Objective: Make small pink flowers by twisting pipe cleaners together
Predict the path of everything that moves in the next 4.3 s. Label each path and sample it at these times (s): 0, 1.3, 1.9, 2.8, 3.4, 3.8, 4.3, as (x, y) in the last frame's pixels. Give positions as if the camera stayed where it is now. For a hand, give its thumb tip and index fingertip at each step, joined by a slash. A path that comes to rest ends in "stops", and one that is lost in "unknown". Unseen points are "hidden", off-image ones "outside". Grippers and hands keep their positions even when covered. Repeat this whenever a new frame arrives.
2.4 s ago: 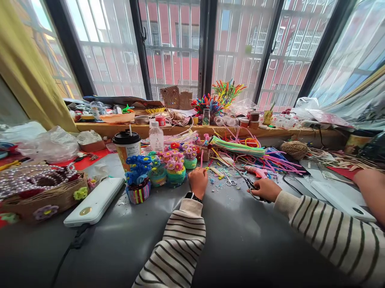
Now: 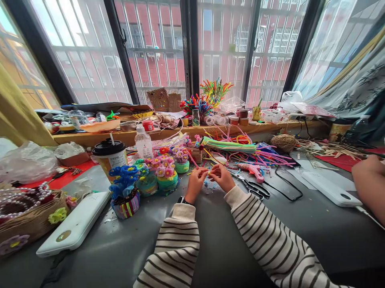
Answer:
small yellow pipe cleaner piece: (209, 171) (209, 172) (209, 172) (209, 172) (211, 171) (231, 169) hidden
left hand: (207, 172)/(209, 171) (208, 177)/(211, 172) (208, 177)/(210, 175) (208, 176)/(210, 175) (203, 168)/(204, 164) (205, 169)/(205, 166) (205, 169)/(206, 169)
right hand: (210, 174)/(213, 171) (212, 175)/(215, 168) (210, 175)/(212, 172) (210, 175)/(211, 177) (213, 172)/(213, 174) (232, 170)/(231, 171) (248, 176)/(247, 176)

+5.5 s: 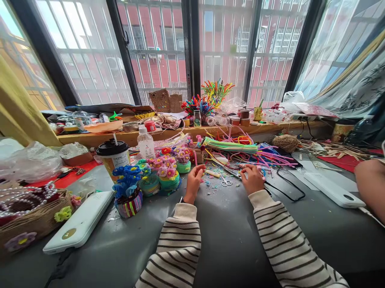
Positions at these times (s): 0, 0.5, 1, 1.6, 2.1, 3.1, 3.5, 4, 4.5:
pink pipe cleaner: (196, 162) (194, 166) (194, 163) (191, 163) (196, 162) (201, 165) (198, 164) (209, 178) hidden
small yellow pipe cleaner piece: hidden (228, 174) (207, 185) (214, 175) (209, 172) (210, 178) (210, 180) (220, 172) (218, 174)
left hand: (202, 169)/(204, 165) (199, 166)/(183, 158) (195, 167)/(198, 170) (190, 169)/(193, 171) (196, 167)/(198, 171) (200, 171)/(200, 176) (198, 170)/(200, 176) (209, 174)/(208, 179) unknown
right hand: (240, 172)/(240, 173) (227, 175)/(228, 176) (209, 182)/(212, 183) (215, 176)/(215, 177) (210, 173)/(209, 175) (211, 179)/(213, 180) (210, 180)/(212, 182) (220, 172)/(220, 174) (218, 173)/(218, 174)

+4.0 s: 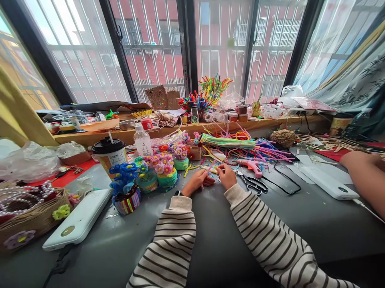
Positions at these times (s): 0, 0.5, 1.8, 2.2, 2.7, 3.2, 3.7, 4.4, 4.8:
pink pipe cleaner: (206, 174) hidden hidden hidden hidden (196, 159) (197, 158) (199, 168) (201, 163)
small yellow pipe cleaner piece: (217, 169) (215, 170) (212, 183) stops
thin metal rod: hidden hidden hidden hidden (221, 177) (223, 175) (226, 176) (211, 166) (209, 166)
right hand: (217, 168)/(217, 170) (215, 169)/(215, 171) (189, 202)/(191, 197) (186, 205)/(185, 188) (219, 176)/(223, 177) (225, 182)/(226, 180) (226, 178)/(228, 179) (207, 173)/(210, 178) (204, 174)/(206, 180)

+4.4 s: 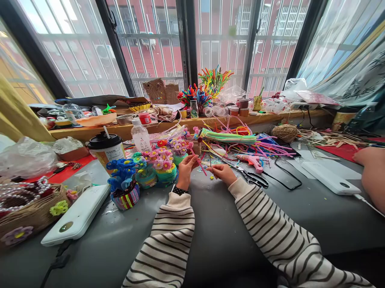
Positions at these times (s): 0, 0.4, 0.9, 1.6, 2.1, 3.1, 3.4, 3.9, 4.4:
pink pipe cleaner: (199, 163) (200, 158) (195, 154) (194, 154) (194, 156) (196, 156) stops
thin metal rod: (211, 162) (209, 162) (208, 167) (204, 176) stops
right hand: (207, 169)/(210, 173) (204, 169)/(206, 175) (206, 173)/(210, 182) (203, 188)/(211, 191) (203, 185)/(213, 187) (202, 188)/(211, 190) (202, 186)/(212, 188) (202, 181)/(212, 188) (203, 183)/(211, 189)

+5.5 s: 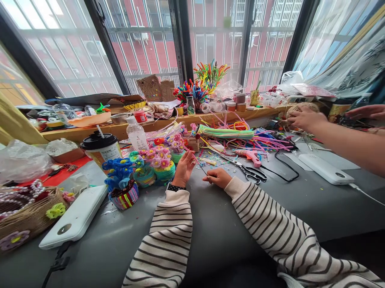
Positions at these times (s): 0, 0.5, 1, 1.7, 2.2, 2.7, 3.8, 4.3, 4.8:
pink pipe cleaner: (194, 156) (194, 156) (194, 155) (195, 154) (194, 156) (195, 154) (195, 154) (196, 157) (202, 158)
thin metal rod: (204, 170) (204, 172) (204, 171) (204, 171) (204, 171) (204, 170) (205, 170) (206, 169) (215, 156)
left hand: (191, 153)/(191, 153) (194, 154)/(194, 154) (194, 154)/(195, 154) (197, 156)/(198, 156) (194, 154)/(195, 155) (196, 155)/(197, 156) (195, 155)/(195, 155) (196, 155)/(197, 156) (205, 161)/(206, 162)
right hand: (202, 178)/(212, 183) (203, 181)/(210, 185) (202, 179)/(214, 182) (202, 181)/(212, 184) (203, 178)/(214, 182) (202, 180)/(212, 184) (203, 177)/(214, 181) (203, 174)/(212, 182) (208, 165)/(205, 166)

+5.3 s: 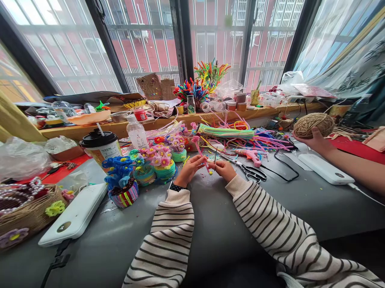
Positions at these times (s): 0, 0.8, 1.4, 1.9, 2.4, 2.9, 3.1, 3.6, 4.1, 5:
pink pipe cleaner: (203, 158) (198, 156) (196, 157) (198, 157) (196, 158) (195, 157) stops
thin metal rod: (215, 155) (212, 160) (204, 173) (204, 172) (203, 171) (204, 170) stops
left hand: (204, 159)/(205, 160) (197, 154)/(197, 154) (194, 153)/(195, 152) (197, 154)/(197, 155) (195, 153)/(194, 154) (193, 152)/(193, 153) stops
right hand: (208, 165)/(208, 170) (205, 170)/(205, 176) (202, 182)/(209, 187) (202, 182)/(211, 187) (201, 180)/(212, 185) (202, 177)/(213, 184) (203, 177)/(214, 183) (202, 174)/(211, 183) (201, 178)/(212, 183) (205, 175)/(209, 185)

